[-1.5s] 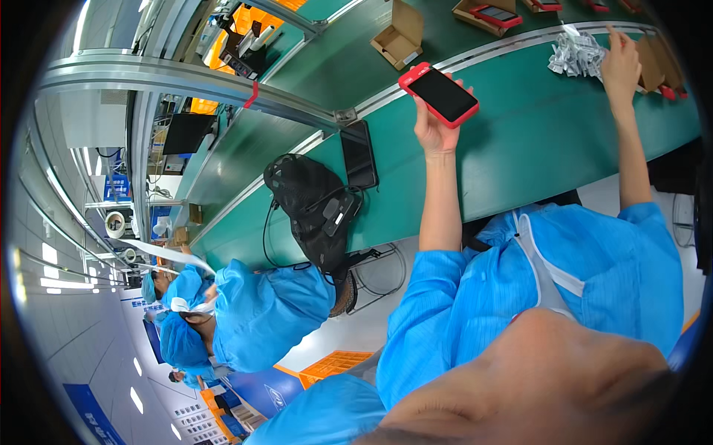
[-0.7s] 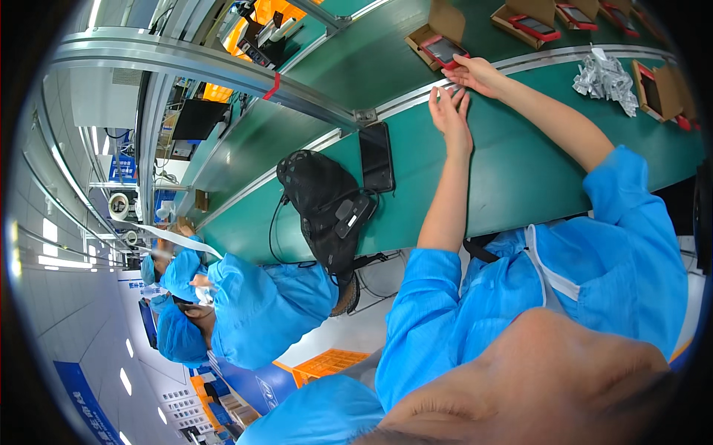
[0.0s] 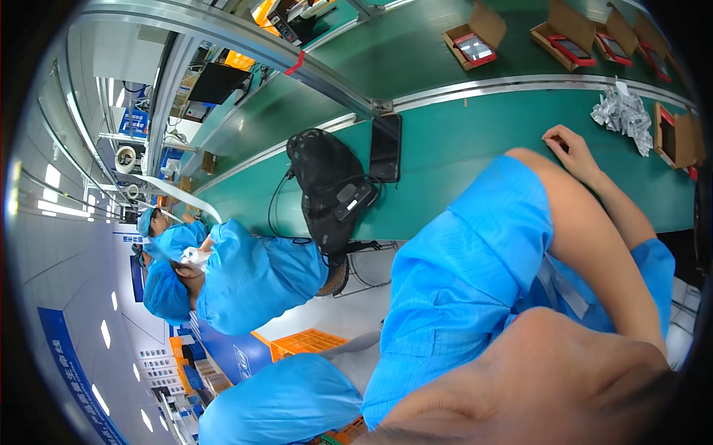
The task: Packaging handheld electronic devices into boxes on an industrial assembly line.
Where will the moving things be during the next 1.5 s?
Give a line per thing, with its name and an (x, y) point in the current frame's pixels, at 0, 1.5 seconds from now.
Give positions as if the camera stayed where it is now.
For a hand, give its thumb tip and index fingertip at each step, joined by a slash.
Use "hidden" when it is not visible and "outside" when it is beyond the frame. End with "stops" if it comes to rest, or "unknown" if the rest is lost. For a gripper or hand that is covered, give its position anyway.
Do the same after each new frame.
right hand: (553, 141)/(552, 138) (566, 160)/(566, 156)

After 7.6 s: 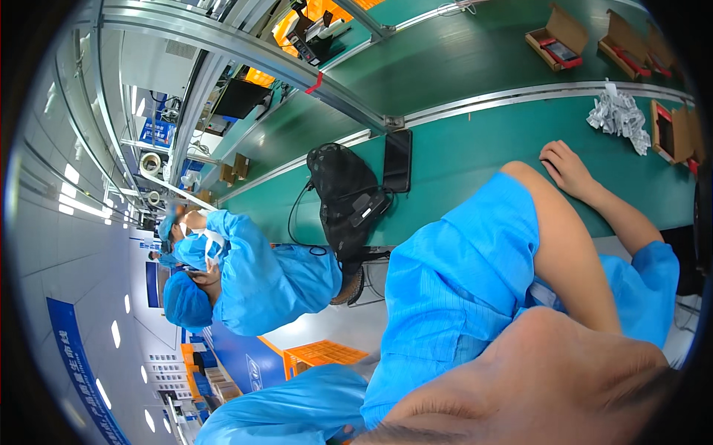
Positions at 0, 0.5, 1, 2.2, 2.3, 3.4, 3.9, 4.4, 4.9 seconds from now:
brown cardboard box with hinged lid: (672, 133) (672, 133) (672, 133) (474, 124) (457, 141) (512, 110) stops
red handheld device with black screen: (663, 131) (663, 131) (663, 131) hidden hidden (478, 136) (469, 139) (477, 157) (477, 151)
right hand: (548, 165)/(547, 160) (551, 173)/(550, 168) (629, 153)/(632, 148) (511, 144)/(503, 129) (497, 151)/(486, 139) (501, 132)/(493, 123) (495, 133)/(489, 123) (491, 145)/(485, 133) (505, 175)/(495, 149)

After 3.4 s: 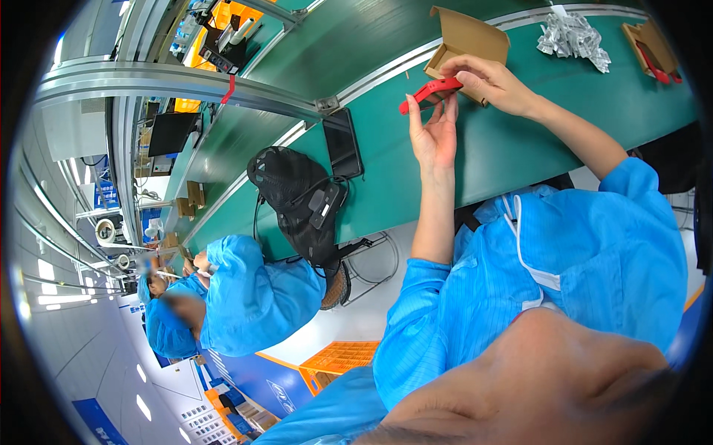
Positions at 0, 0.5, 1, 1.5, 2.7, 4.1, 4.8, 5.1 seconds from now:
brown cardboard box with hinged lid: (468, 53) (468, 53) (468, 53) (468, 53) (459, 26) outside stops
red handheld device with black screen: (431, 95) (421, 102) (440, 122) (437, 114) (470, 48) outside stops
brown cardboard box with hinged lid: (647, 47) (647, 47) (647, 47) (647, 47) (647, 47) (642, 39) hidden (475, 42)
red handheld device with black screen: (652, 62) (652, 62) (652, 62) (652, 62) (652, 62) (646, 54) (650, 41) (497, 58)
left hand: (406, 100)/(436, 92) (393, 112)/(413, 92) (423, 139)/(426, 106) (410, 123)/(422, 98) (426, 69)/(419, 66) (456, 65)/(453, 62) (455, 74)/(451, 70) (452, 76)/(429, 56)
right hand: (460, 81)/(446, 73) (453, 85)/(441, 75) (453, 102)/(440, 88) (479, 133)/(458, 105) (486, 25)/(489, 36) unknown

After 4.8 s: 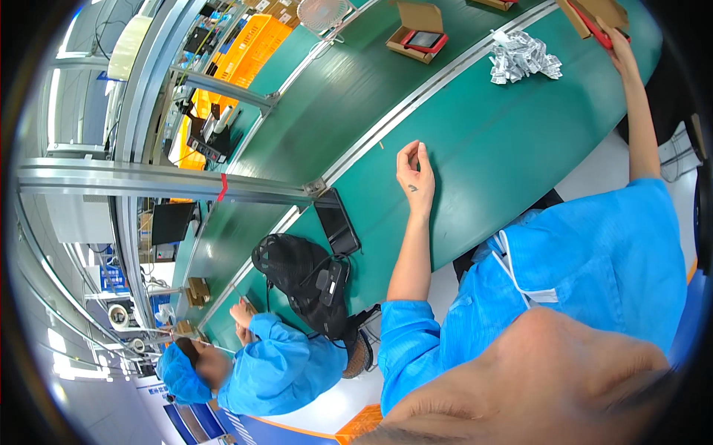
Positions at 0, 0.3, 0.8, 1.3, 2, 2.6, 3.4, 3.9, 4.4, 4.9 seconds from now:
brown cardboard box with hinged lid: (590, 14) (434, 110) (412, 146) (396, 157) stops
red handheld device with black screen: (590, 24) (459, 116) (447, 145) (442, 163) (434, 157) (433, 160) (441, 160) (435, 155) (433, 159) (437, 171)
left hand: (423, 147)/(419, 143) (420, 152)/(397, 138) (388, 160)/(384, 156) (412, 154)/(452, 145) (408, 151)/(440, 138) (412, 156)/(435, 143) (424, 153)/(445, 147) (452, 172)/(425, 166) (453, 172)/(426, 168) (414, 157)/(449, 155)
right hand: (600, 21)/(597, 24) (468, 97)/(476, 102) (455, 112)/(452, 111) (432, 121)/(425, 129) (440, 120)/(433, 131) (442, 116)/(429, 128) (444, 110)/(435, 130) (453, 90)/(437, 113) (449, 102)/(434, 122) (444, 110)/(430, 135)

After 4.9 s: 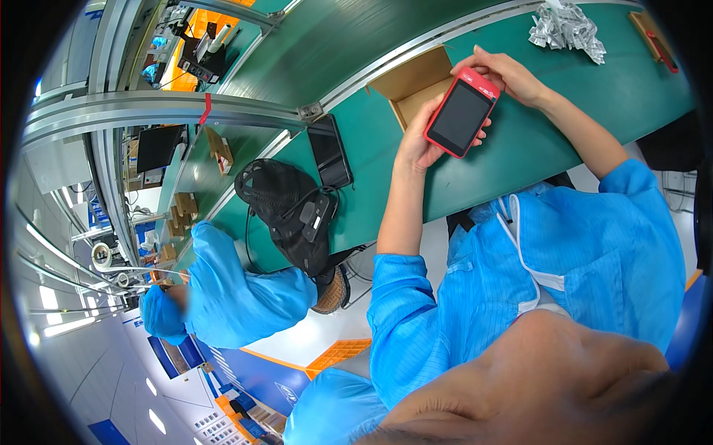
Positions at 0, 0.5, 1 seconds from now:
brown cardboard box with hinged lid: (411, 86) (397, 99) (417, 90)
red handheld device with black screen: (462, 112) (449, 96) (438, 99)
left hand: (433, 91)/(475, 98) (370, 97)/(358, 100) (397, 95)/(384, 83)
right hand: (479, 47)/(456, 71) (472, 67)/(464, 81) (448, 67)/(452, 53)

